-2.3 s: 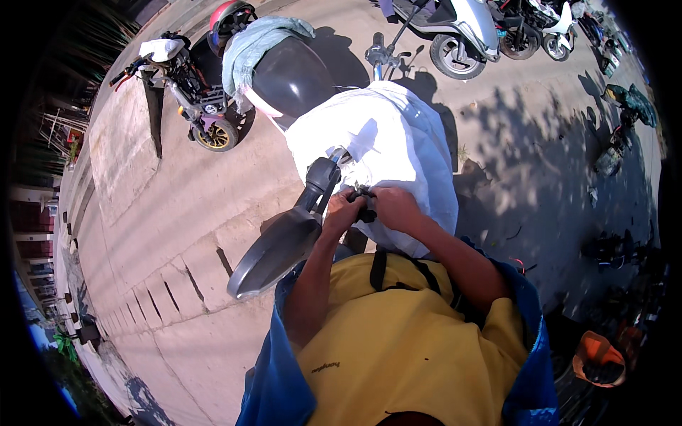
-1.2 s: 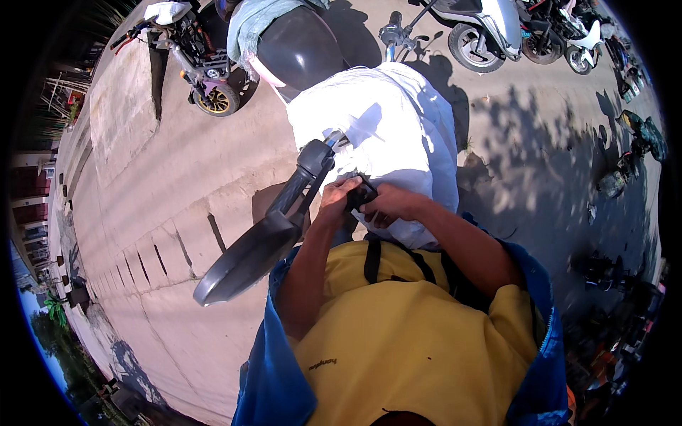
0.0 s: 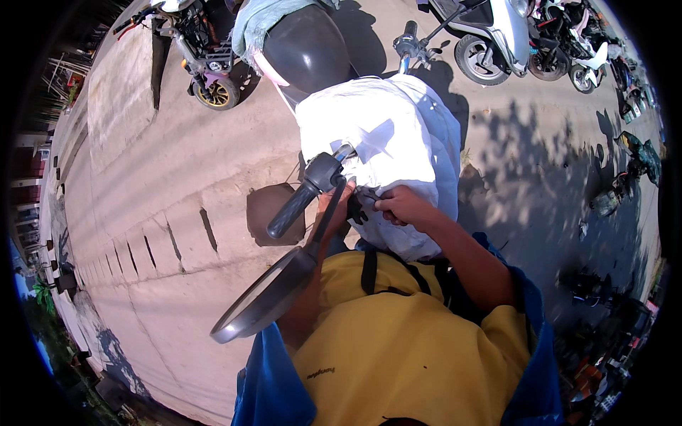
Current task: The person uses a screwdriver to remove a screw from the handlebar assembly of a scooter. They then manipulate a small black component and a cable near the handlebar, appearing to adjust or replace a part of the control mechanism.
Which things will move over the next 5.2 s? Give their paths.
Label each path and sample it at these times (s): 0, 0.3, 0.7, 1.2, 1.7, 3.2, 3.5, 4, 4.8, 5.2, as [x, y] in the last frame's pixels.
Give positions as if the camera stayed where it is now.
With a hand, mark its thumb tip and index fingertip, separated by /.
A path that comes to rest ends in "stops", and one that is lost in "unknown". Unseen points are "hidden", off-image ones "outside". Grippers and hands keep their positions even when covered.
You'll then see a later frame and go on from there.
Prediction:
small black handlebar component: [357, 209] [360, 206] [363, 206] [367, 205] [360, 204] [366, 204] [371, 201] [375, 199] [380, 203] [377, 206]
small metal wrench: [372, 196] [373, 195] [374, 195] [376, 194] [370, 198] [383, 182] [375, 182] [380, 184] [387, 188] [372, 182]
left hand: [350, 183]/[354, 197] [352, 182]/[356, 197] [355, 181]/[358, 194] [365, 179]/[370, 190] [362, 182]/[363, 192] [376, 215]/[362, 198] [368, 208]/[362, 197] [368, 201]/[364, 193] [374, 229]/[377, 203] [383, 183]/[381, 191]
right hand: [379, 202]/[379, 215] [380, 206]/[380, 208] [371, 197]/[373, 199] [374, 200]/[381, 207] [373, 204]/[375, 208] [396, 187]/[398, 184] [394, 183]/[395, 183] [370, 175]/[369, 174] [375, 206]/[384, 215] [373, 211]/[385, 209]

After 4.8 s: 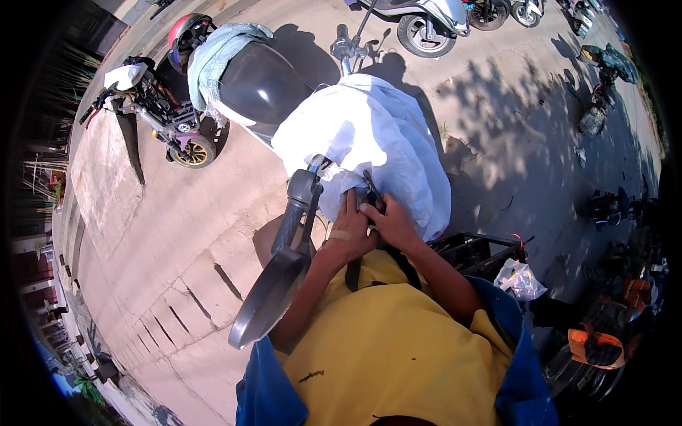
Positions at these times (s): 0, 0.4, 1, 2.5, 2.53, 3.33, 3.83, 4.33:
small metal wrench: [371, 185] [356, 185] hidden hidden hidden hidden hidden hidden
left hand: [373, 227]/[368, 202] [366, 181]/[368, 191] [327, 186]/[338, 198] [364, 197]/[365, 200] [364, 197]/[366, 200] [355, 197]/[358, 210] [354, 193]/[357, 208] [351, 190]/[352, 205]
right hand: [365, 206]/[378, 210] [366, 211]/[377, 205] [378, 207]/[386, 190] [370, 195]/[383, 192] [369, 195]/[382, 192] [372, 194]/[387, 195] [367, 193]/[382, 195] [364, 193]/[378, 193]

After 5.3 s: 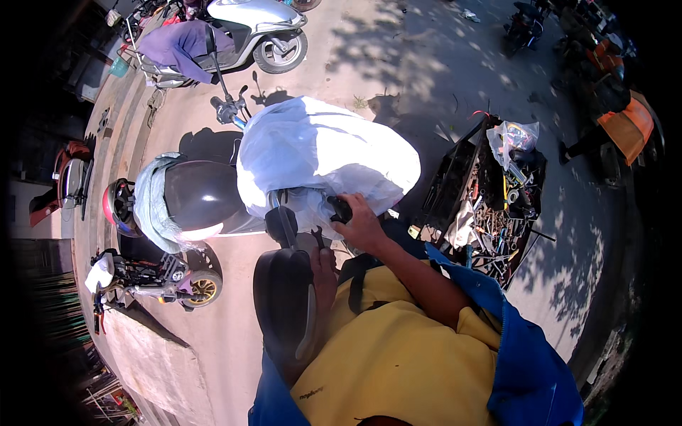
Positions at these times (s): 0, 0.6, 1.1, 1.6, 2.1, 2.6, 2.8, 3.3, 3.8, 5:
small metal wrench: [319, 239] [377, 239] [478, 223] hidden hidden hidden hidden hidden hidden hidden
left hand: [323, 248]/[331, 254] [364, 251]/[368, 249] [387, 271]/[388, 268] [394, 272]/[394, 266] [521, 352]/[517, 315] unknown
right hand: [335, 225]/[340, 197] [387, 218]/[379, 221] [473, 226]/[479, 219] [435, 235]/[446, 223] [443, 288]/[444, 282] [441, 285]/[443, 284] [446, 288]/[447, 286] [450, 290]/[452, 287] [470, 288]/[468, 286] [447, 245]/[469, 242]

